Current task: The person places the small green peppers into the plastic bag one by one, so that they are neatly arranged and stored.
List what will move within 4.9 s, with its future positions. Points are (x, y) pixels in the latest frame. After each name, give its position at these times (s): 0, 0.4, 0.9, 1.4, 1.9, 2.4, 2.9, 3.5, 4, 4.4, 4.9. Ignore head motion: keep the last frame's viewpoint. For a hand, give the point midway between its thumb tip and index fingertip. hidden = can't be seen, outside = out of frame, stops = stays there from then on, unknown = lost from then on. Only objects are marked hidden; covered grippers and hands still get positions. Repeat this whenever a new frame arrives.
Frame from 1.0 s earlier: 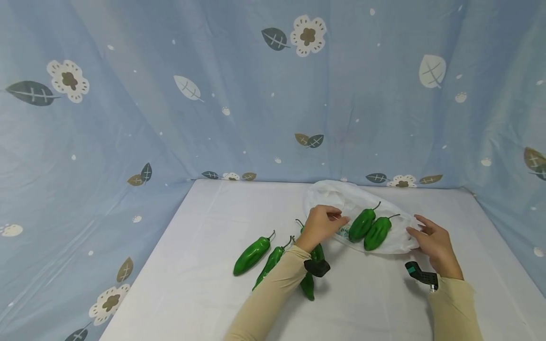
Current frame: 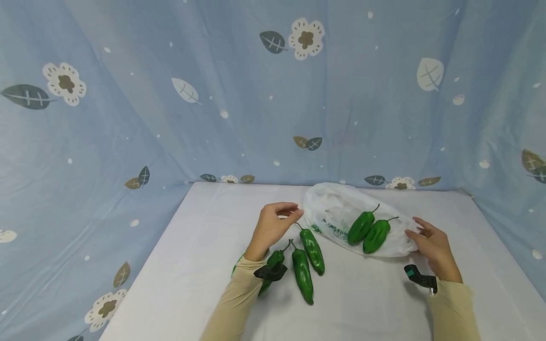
small green pepper: (236, 268) (236, 268) (236, 268) (236, 268) (236, 268) (236, 268) (236, 268) (255, 256) (255, 258) (253, 256) (253, 248)
left hand: (299, 210) (279, 209) (260, 212) (244, 221) (237, 235) (238, 248) (243, 258) (245, 262) (244, 261) (241, 260) (239, 254)

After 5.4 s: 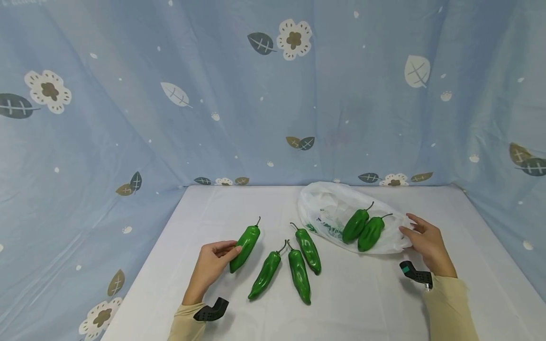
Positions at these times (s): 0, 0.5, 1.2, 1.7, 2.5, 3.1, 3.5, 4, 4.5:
small green pepper: (245, 247) (248, 243) (251, 239) (255, 234) (269, 221) (281, 209) (289, 205) (299, 200) (306, 199)
left hand: (237, 249) (240, 244) (243, 240) (247, 235) (261, 221) (274, 209) (282, 204) (292, 200) (300, 199)

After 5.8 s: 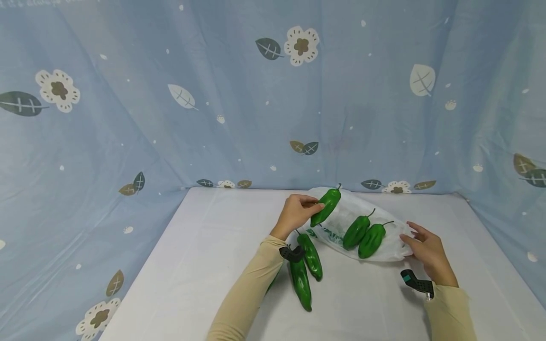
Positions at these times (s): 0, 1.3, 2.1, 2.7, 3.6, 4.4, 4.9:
small green pepper: (326, 206) (335, 212) (340, 217) (341, 221) (342, 226) stops
left hand: (321, 205) (332, 210) (336, 216) (339, 219) (340, 225) (341, 227) (339, 221)

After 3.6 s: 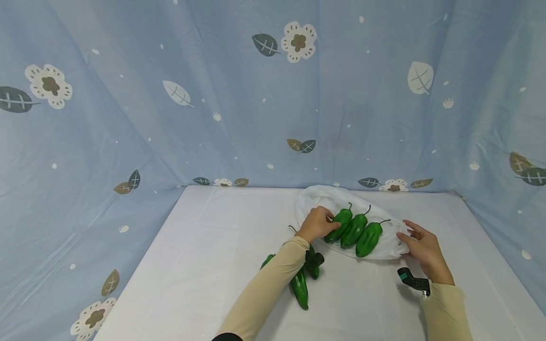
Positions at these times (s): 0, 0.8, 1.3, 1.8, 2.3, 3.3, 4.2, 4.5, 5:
left hand: (337, 223) (338, 225) (336, 219) (328, 210) (311, 207) (275, 211) (253, 240) (249, 249) (255, 258)

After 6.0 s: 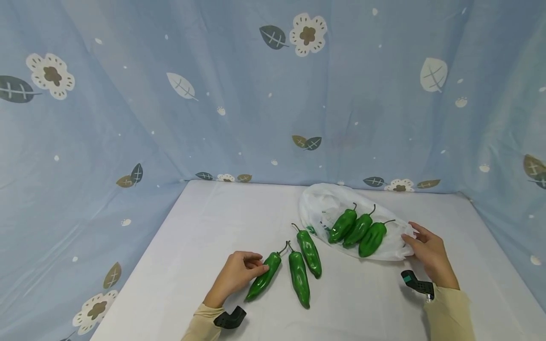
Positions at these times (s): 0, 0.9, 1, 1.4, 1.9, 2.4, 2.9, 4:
small green pepper: (264, 275) (266, 277) (267, 277) (262, 276) (259, 271) (259, 258) (262, 248) (273, 228)
left hand: (264, 266) (265, 274) (265, 275) (261, 272) (259, 267) (258, 255) (261, 245) (271, 225)

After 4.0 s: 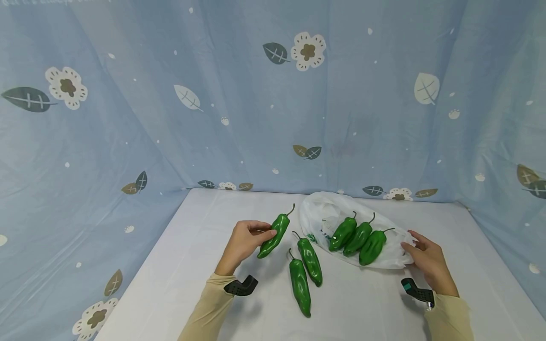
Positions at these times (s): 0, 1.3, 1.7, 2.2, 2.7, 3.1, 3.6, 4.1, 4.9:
small green pepper: (275, 235) (288, 217) (291, 213) (298, 208) (307, 206) (313, 207) (319, 211) (323, 215) (327, 221)
left hand: (272, 232) (286, 213) (290, 210) (296, 205) (306, 204) (311, 204) (319, 208) (322, 212) (326, 217)

